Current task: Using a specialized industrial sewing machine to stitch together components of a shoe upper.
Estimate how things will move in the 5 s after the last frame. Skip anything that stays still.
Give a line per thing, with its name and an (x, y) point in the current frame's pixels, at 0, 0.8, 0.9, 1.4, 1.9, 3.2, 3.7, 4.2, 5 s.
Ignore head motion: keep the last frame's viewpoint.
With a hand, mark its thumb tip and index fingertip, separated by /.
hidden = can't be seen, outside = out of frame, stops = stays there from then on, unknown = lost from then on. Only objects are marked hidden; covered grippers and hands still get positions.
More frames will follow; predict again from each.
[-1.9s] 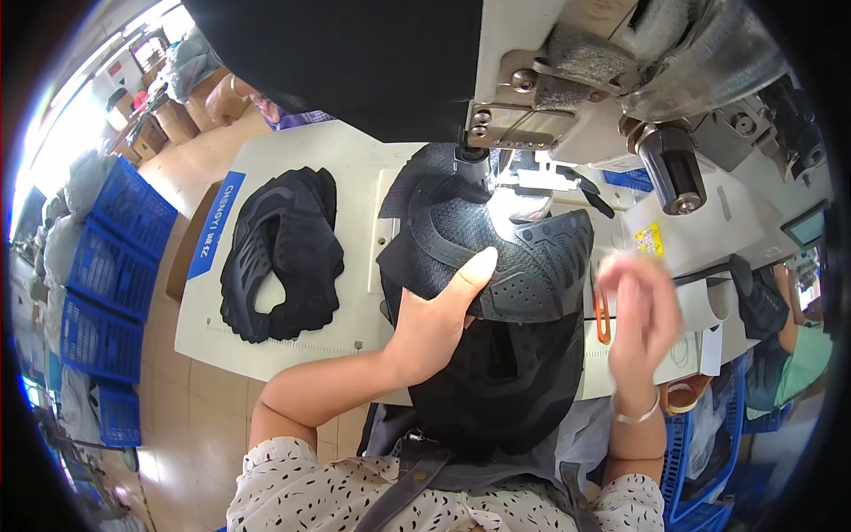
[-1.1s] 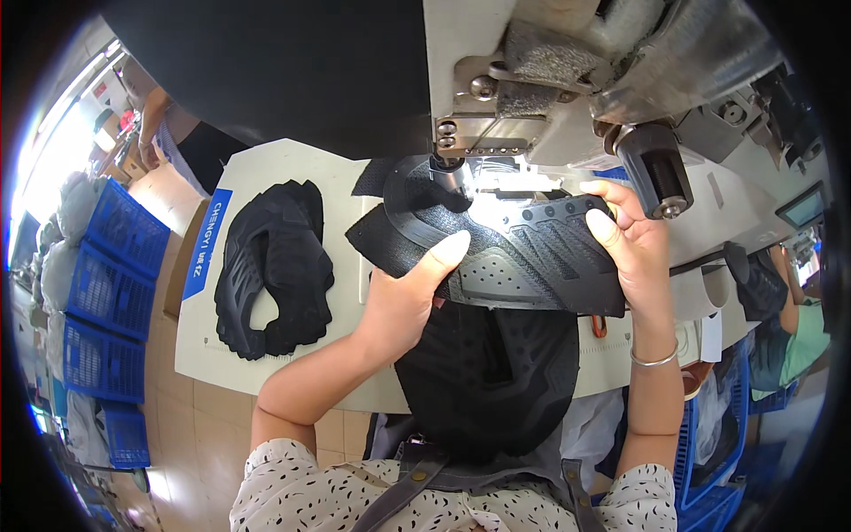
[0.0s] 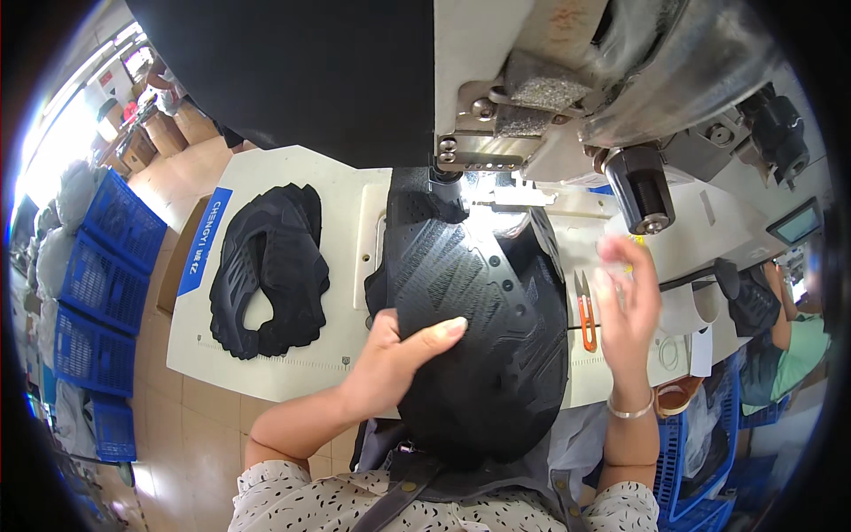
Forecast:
black shoe upper: (479, 326) (482, 301) (480, 302) (480, 298) (478, 239) (124, 213) (276, 262) (281, 258) (270, 239)
left hand: (459, 321)/(472, 314) (395, 311)/(406, 307) (404, 326)/(408, 324) (401, 311)/(408, 297) (406, 245)/(411, 242) (87, 258)/(95, 236) (234, 251)/(218, 249) (260, 239)/(230, 211) (257, 220)/(265, 174)
right hand: (584, 281)/(596, 235) (589, 297)/(580, 268) (578, 320)/(570, 279) (578, 329)/(573, 305) (581, 266)/(569, 256) (598, 317)/(597, 306) (596, 325)/(590, 316) (589, 330)/(584, 321) (573, 328)/(571, 320)

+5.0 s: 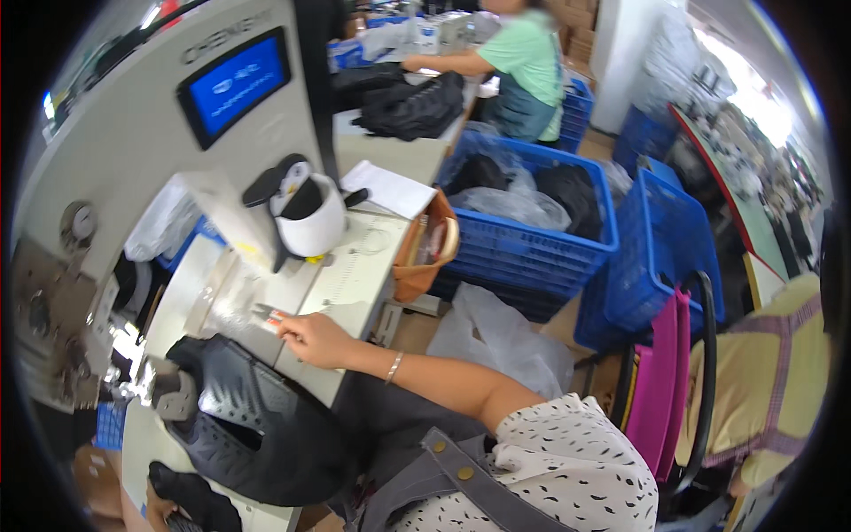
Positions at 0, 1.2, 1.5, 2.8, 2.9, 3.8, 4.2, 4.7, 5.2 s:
black shoe upper: (259, 426) (259, 426) (259, 426) (218, 424) (217, 424) (215, 417) (218, 410) (215, 406) (211, 404)
left hand: (171, 502)/(141, 475) (243, 475)/(203, 469) (237, 466)/(185, 466) (221, 519)/(241, 488) (222, 508)/(232, 473) (172, 457)/(183, 418) (185, 448)/(192, 412) (190, 440)/(209, 442) (172, 426)/(187, 430)
right hand: (288, 338)/(283, 336) (259, 404)/(246, 349) (266, 423)/(239, 358) (211, 393)/(209, 394) (210, 403)/(207, 402) (205, 355)/(199, 354) (208, 346)/(199, 336) (208, 365)/(203, 353) (193, 356)/(190, 348)

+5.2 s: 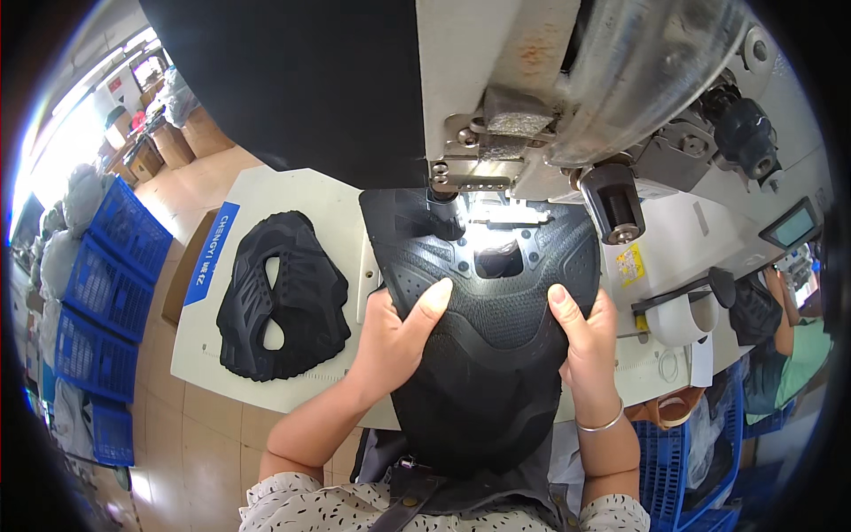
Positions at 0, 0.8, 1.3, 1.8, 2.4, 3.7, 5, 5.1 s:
black shoe upper: (485, 313) (489, 273) (479, 276) (466, 275) (480, 275) (485, 287) (477, 313) (476, 314)
left hand: (442, 287)/(447, 308) (427, 236)/(440, 231) (464, 296)/(474, 301) (459, 290)/(463, 296) (452, 275)/(450, 275) (441, 264)/(451, 285) (402, 340)/(411, 334) (399, 337)/(408, 331)
right hand: (558, 290)/(550, 269) (520, 293)/(512, 290) (486, 326)/(474, 325) (563, 263)/(560, 248) (567, 251)/(561, 227) (564, 277)/(559, 249) (562, 356)/(560, 329) (566, 353)/(564, 329)

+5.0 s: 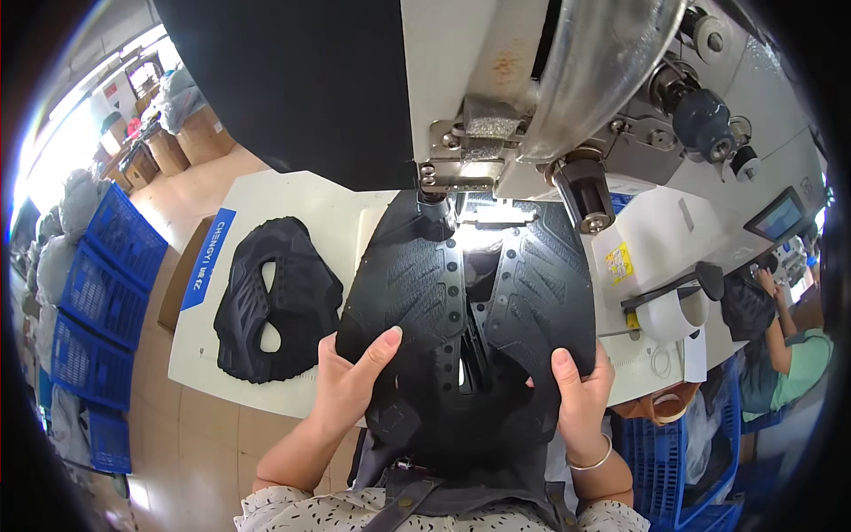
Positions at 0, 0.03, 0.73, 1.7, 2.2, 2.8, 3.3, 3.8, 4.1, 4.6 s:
black shoe upper: (468, 313) (468, 313) (464, 258) (316, 231) (311, 303) (311, 303) (311, 303) (311, 303) (282, 301) (260, 341)
left hand: (395, 337)/(404, 332) (392, 334)/(401, 330) (393, 250)/(400, 264) (269, 177)/(291, 166) unknown
right hand: (551, 351)/(550, 325) (555, 348)/(553, 325) (558, 272)/(545, 266) (522, 242)/(518, 227) (545, 337)/(554, 316) (543, 340)/(550, 322) (546, 339)/(552, 324) (548, 339)/(550, 328) (549, 338)/(550, 328) (560, 331)/(556, 324)

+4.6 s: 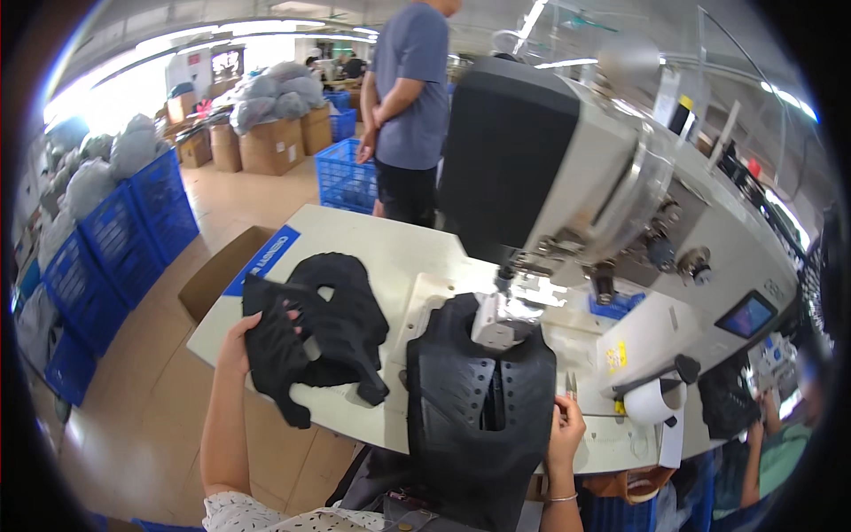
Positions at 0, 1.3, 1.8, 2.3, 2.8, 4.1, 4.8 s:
black shoe upper: (312, 346) (315, 316) stops
black shoe upper: (481, 406) (481, 406) (481, 406) (481, 406) (481, 406) (498, 388) (506, 376)
left hand: (261, 314)/(286, 301) (310, 291)/(285, 262) (303, 291)/(287, 248) (433, 410)/(403, 364) (458, 407)/(424, 351) (463, 393)/(500, 400) (469, 348)/(516, 363)
right hand: (557, 405)/(555, 398) (688, 440)/(705, 426) (717, 410)/(714, 406) (546, 421)/(555, 402) (508, 425)/(551, 392) (546, 418)/(549, 389) (558, 392)/(559, 360)

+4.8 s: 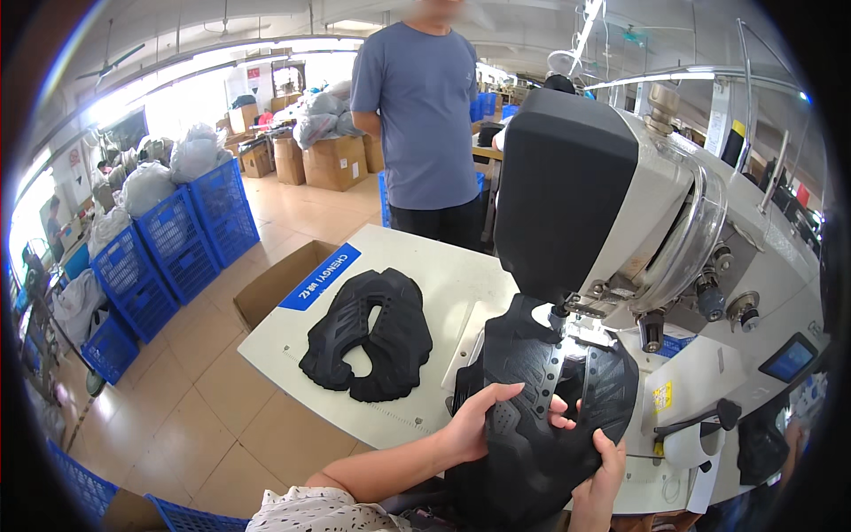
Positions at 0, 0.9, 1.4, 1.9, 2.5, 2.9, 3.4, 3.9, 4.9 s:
black shoe upper: (552, 412) (548, 407) (543, 407) (546, 408) (549, 406) (552, 404) (553, 399) (561, 377) (558, 373)
left hand: (519, 383)/(563, 401) (521, 384)/(533, 377) (523, 376)/(529, 375) (527, 370)/(534, 364) (528, 384)/(532, 394) (531, 387)/(530, 404) (535, 370)/(531, 386) (541, 336)/(545, 336) (526, 390)/(524, 401)
right hand: (600, 431)/(606, 399) (601, 427)/(608, 398) (602, 423)/(607, 403) (601, 423)/(608, 401) (607, 419)/(611, 398) (611, 417)/(609, 403) (611, 405)/(609, 393) (612, 371)/(611, 365) (579, 404)/(575, 401)

